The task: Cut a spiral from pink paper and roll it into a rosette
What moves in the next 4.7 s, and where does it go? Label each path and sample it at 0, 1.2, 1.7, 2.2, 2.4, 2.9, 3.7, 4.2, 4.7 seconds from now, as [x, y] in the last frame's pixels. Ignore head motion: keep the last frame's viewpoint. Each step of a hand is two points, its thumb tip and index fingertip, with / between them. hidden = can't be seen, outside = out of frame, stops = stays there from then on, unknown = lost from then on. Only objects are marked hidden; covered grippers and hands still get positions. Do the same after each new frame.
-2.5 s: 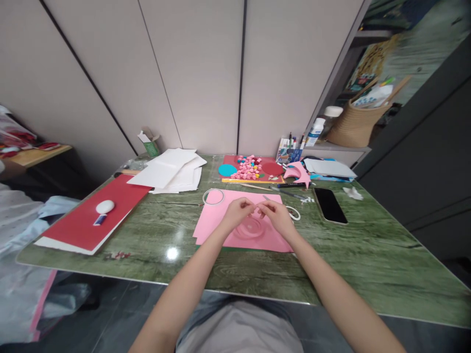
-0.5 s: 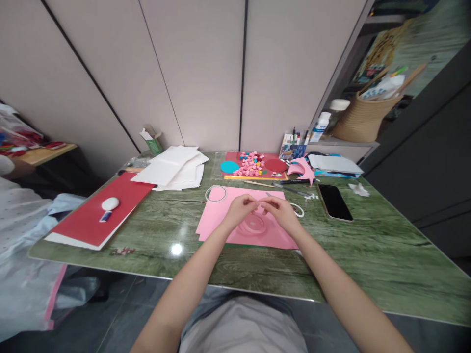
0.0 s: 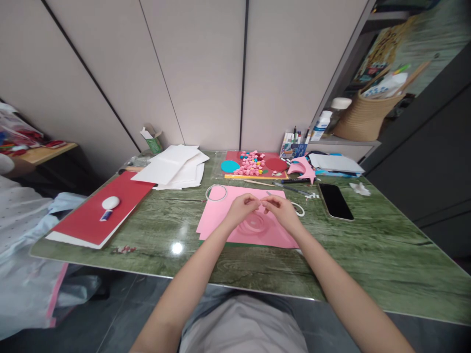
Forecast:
right hand: [264, 203]/[260, 203] [263, 204]/[262, 205] [263, 204]/[262, 205] [263, 203]/[262, 205] [263, 203]/[262, 204] [263, 203]/[262, 204] [263, 203]/[264, 206] [261, 205]/[265, 208] [261, 207]/[269, 207]

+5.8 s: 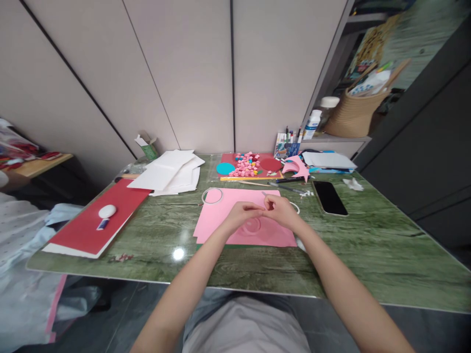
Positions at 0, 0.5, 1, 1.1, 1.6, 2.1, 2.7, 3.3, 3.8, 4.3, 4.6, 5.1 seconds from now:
left hand: [263, 213]/[264, 210] [265, 214]/[267, 210] [265, 210]/[270, 209] [266, 212]/[271, 209] [270, 216]/[274, 210] [267, 214]/[272, 208] [261, 211]/[261, 206] [253, 204]/[252, 196] [255, 206]/[255, 196] stops
right hand: [261, 211]/[270, 210] [262, 211]/[269, 210] [261, 210]/[267, 207] [262, 211]/[263, 203] [261, 213]/[258, 200] [261, 213]/[257, 199] [256, 218]/[253, 193] [259, 206]/[256, 198] [258, 207]/[253, 201] [260, 204]/[255, 202] [259, 206]/[258, 205] [258, 208]/[256, 206]

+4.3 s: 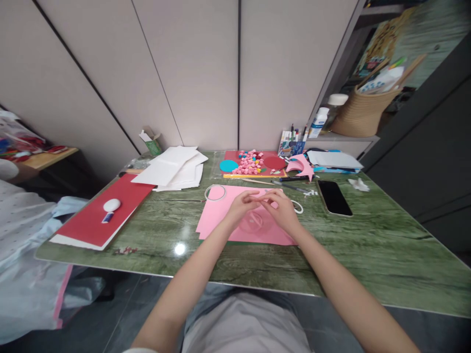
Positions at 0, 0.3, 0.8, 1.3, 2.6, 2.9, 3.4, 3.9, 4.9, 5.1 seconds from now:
right hand: [264, 201]/[259, 199] [263, 204]/[261, 203] [262, 205]/[259, 204] [261, 204]/[256, 201] [262, 207]/[261, 205] [262, 205]/[255, 203] [262, 204]/[261, 202] [262, 205]/[267, 207] [263, 206]/[257, 204] [262, 206]/[254, 204]

